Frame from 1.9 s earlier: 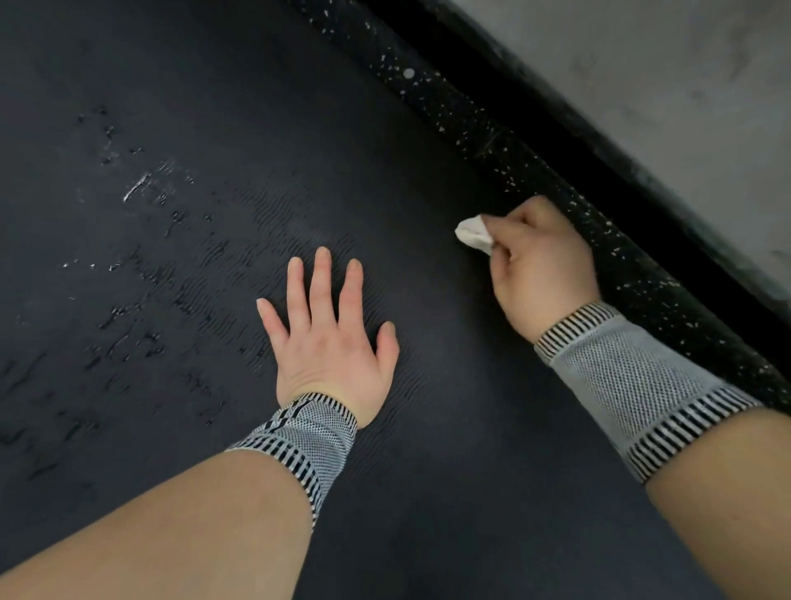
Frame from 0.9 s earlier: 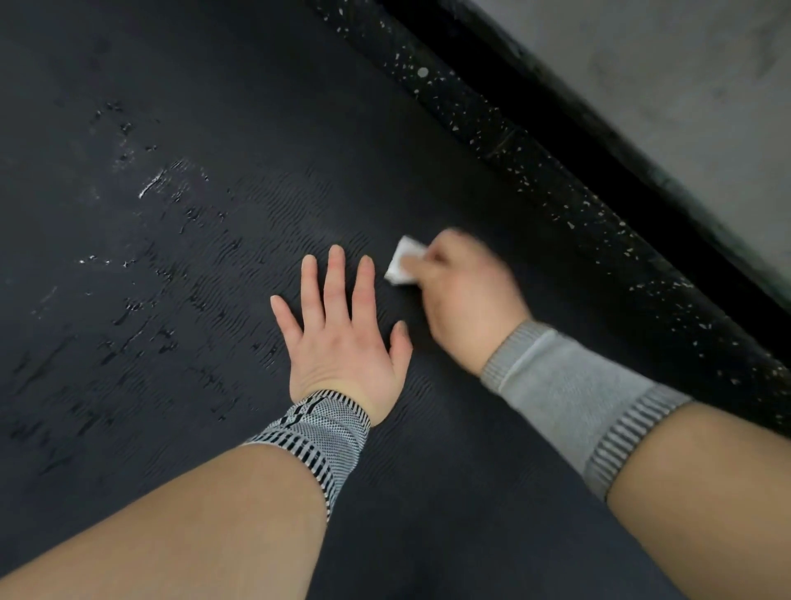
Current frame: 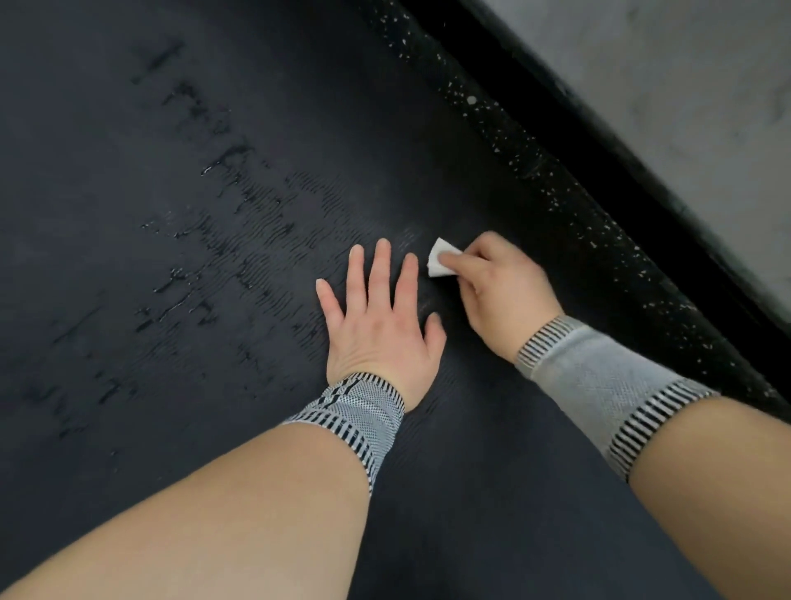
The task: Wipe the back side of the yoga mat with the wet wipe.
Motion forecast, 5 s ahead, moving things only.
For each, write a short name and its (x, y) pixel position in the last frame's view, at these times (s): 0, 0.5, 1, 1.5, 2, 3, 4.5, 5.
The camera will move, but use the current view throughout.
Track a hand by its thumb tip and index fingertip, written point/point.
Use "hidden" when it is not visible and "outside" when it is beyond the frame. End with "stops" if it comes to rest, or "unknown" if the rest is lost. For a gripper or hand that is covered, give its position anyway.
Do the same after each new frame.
white wet wipe: (444, 259) (459, 227) (410, 264) (427, 275) (441, 337) (378, 456) (345, 415) (350, 370)
left hand: (432, 312)/(404, 247) (342, 364)/(299, 292) (329, 446)/(270, 341) (326, 448)/(270, 341) (328, 446)/(270, 340) (327, 449)/(271, 343) (244, 537)/(179, 421) (246, 537)/(180, 424)
right hand: (464, 282)/(448, 264) (474, 237)/(464, 216) (429, 287)/(424, 260) (446, 304)/(436, 267) (460, 364)/(442, 330) (413, 495)/(396, 479) (367, 437)/(349, 417) (366, 388)/(353, 360)

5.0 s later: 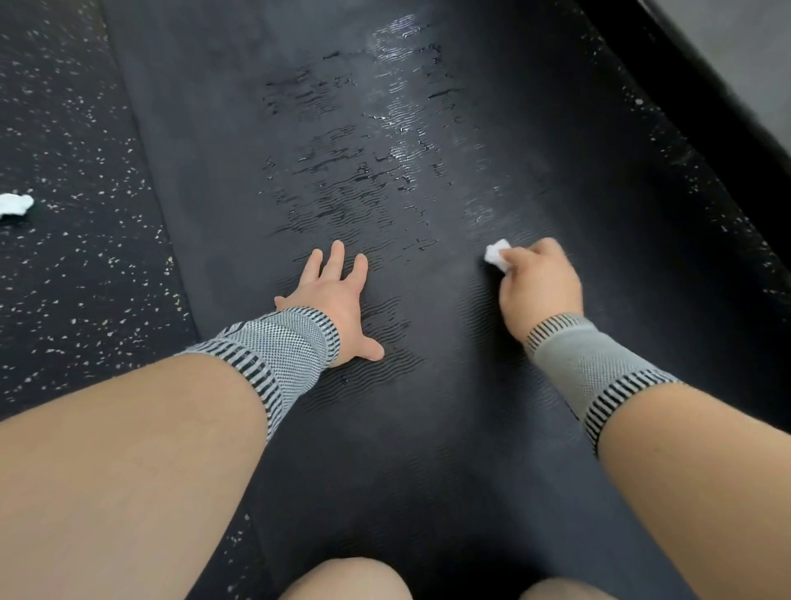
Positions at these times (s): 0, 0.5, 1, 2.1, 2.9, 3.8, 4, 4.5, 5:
white wet wipe: (498, 255) (499, 227) (505, 209) (404, 282) (343, 365) (411, 374) (361, 391) (314, 374) (281, 308)
left hand: (377, 355)/(359, 254) (378, 355)/(359, 255) (378, 355)/(360, 255) (403, 295)/(405, 271) (321, 374)/(348, 373) (389, 378)/(407, 373) (336, 405)/(361, 399) (287, 371)/(304, 363) (251, 313)/(259, 324)
right hand: (510, 268)/(500, 251) (511, 244)/(502, 222) (509, 231)/(510, 209) (443, 316)/(444, 286) (443, 313)/(441, 286) (444, 313)/(442, 282) (443, 315)/(441, 284) (397, 327)/(412, 277) (405, 325)/(414, 280)

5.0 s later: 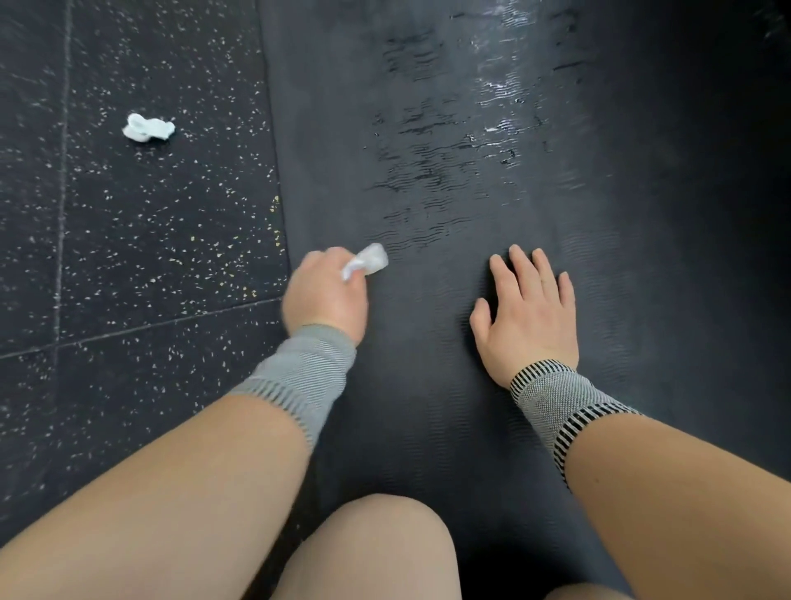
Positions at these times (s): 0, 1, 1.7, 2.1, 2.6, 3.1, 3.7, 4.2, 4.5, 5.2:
white wet wipe: (367, 260) (372, 217) (339, 243) (368, 252) (440, 208) (478, 209) (439, 232) (492, 210) (530, 180) (566, 222)
left hand: (341, 259)/(344, 271) (340, 219)/(349, 236) (325, 248)/(333, 251) (352, 249)/(356, 254) (407, 204)/(420, 207) (454, 206)/(460, 204) (418, 237)/(431, 226) (471, 209)/(477, 202) (510, 180)/(521, 172) (544, 226)/(552, 213)
right hand: (482, 300)/(500, 258) (481, 301)/(499, 259) (483, 301)/(501, 260) (483, 299)/(501, 262) (485, 297)/(499, 262) (485, 298)/(500, 262) (486, 299)/(499, 264) (578, 268)/(586, 240) (577, 269)/(588, 238) (585, 267)/(594, 240)

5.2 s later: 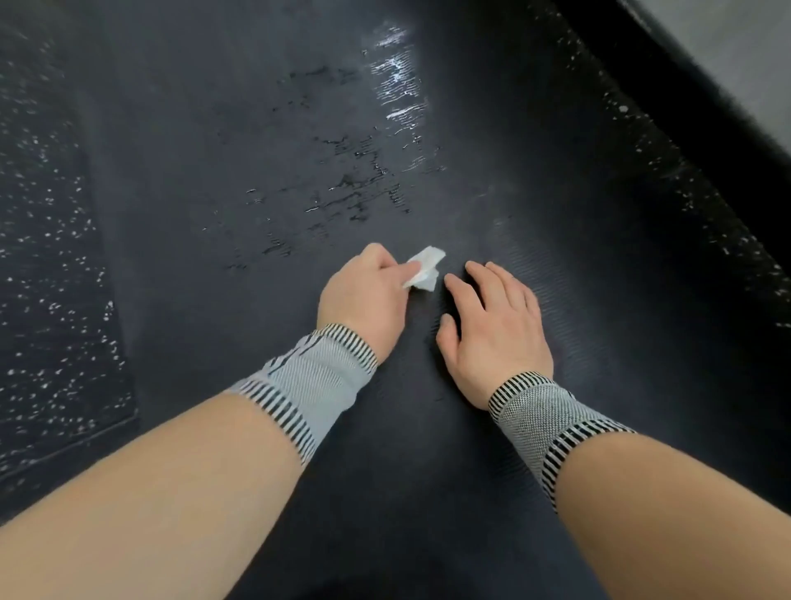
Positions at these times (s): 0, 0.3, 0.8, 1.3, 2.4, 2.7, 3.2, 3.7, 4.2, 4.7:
white wet wipe: (425, 268) (417, 311) (431, 243) (430, 215) (506, 194) (437, 241) (470, 194) (495, 226) (507, 195) (408, 211)
left hand: (402, 278)/(411, 260) (385, 337)/(397, 319) (411, 238)/(413, 238) (411, 211)/(418, 207) (411, 260)/(420, 222) (412, 265)/(420, 230) (415, 261)/(420, 224) (414, 259)/(420, 224) (410, 258)/(415, 218) (383, 202)/(358, 143)
right hand: (449, 314)/(459, 279) (450, 313)/(461, 281) (450, 315)/(482, 273) (495, 303)/(496, 272) (523, 191)/(514, 177) (449, 249)/(448, 243) (486, 191)/(479, 183) (511, 234)/(504, 223) (520, 193)/(518, 180) (418, 217)/(412, 212)

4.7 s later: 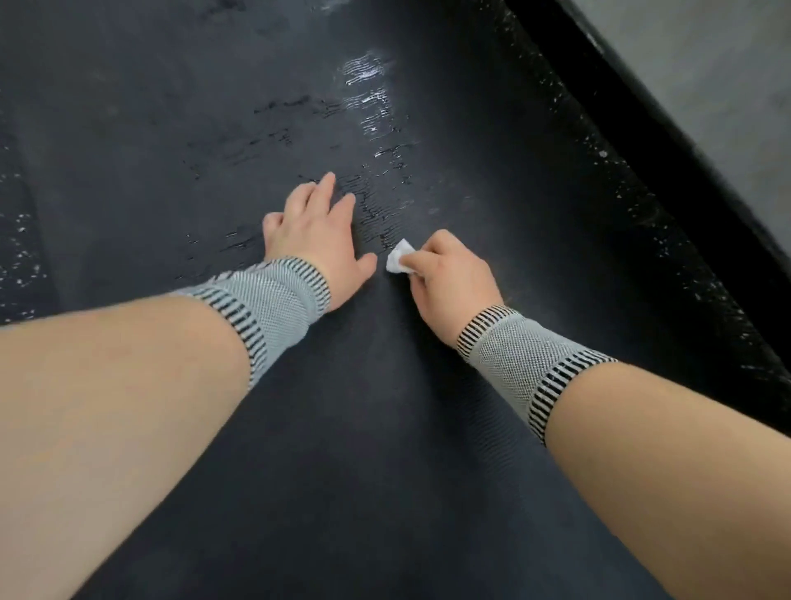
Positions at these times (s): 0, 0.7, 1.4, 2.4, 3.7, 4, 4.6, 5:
white wet wipe: (400, 257) (425, 236) (560, 154) (465, 185) (502, 183) (442, 191) (418, 197) (315, 246)
left hand: (375, 249)/(346, 185) (357, 292)/(344, 183) (353, 290)/(341, 186) (353, 292)/(341, 185) (354, 290)/(342, 185) (355, 289)/(344, 185) (357, 278)/(327, 179) (286, 335)/(235, 236)
right hand: (412, 265)/(404, 257) (445, 240)/(430, 230) (572, 156)/(568, 143) (483, 189)/(468, 182) (514, 188)/(512, 182) (453, 192)/(448, 180) (427, 200)/(429, 197) (332, 260)/(326, 244)

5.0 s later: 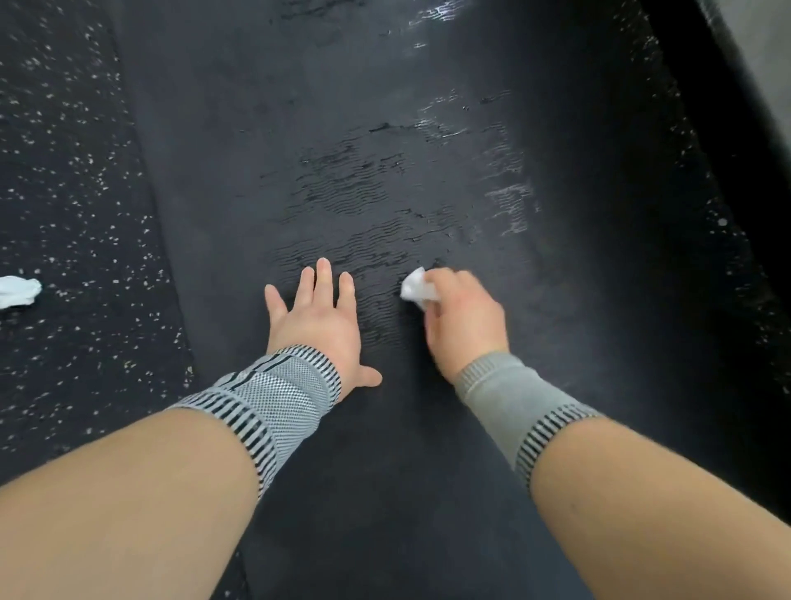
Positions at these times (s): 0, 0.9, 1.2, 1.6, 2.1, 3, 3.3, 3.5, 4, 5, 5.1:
white wet wipe: (418, 287) (377, 299) (469, 297) (453, 308) (374, 317) (206, 343) (362, 287) (221, 323) (218, 346) (278, 263) (312, 264)
left hand: (381, 369)/(341, 264) (382, 364)/(343, 263) (379, 367)/(341, 263) (335, 363)/(279, 294) (277, 440)/(226, 357) (275, 445)/(205, 354) (275, 444)/(204, 357) (273, 446)/(204, 355) (251, 402)/(184, 348) (266, 284)/(271, 260) (297, 281)/(304, 250)
right hand: (433, 305)/(428, 287) (390, 323)/(385, 314) (475, 310)/(479, 292) (458, 314)/(460, 302) (384, 325)/(382, 311) (222, 348)/(221, 348) (371, 296)/(376, 284) (223, 333)/(225, 324) (346, 353)/(353, 314) (343, 358)/(359, 310) (343, 359)/(361, 308)

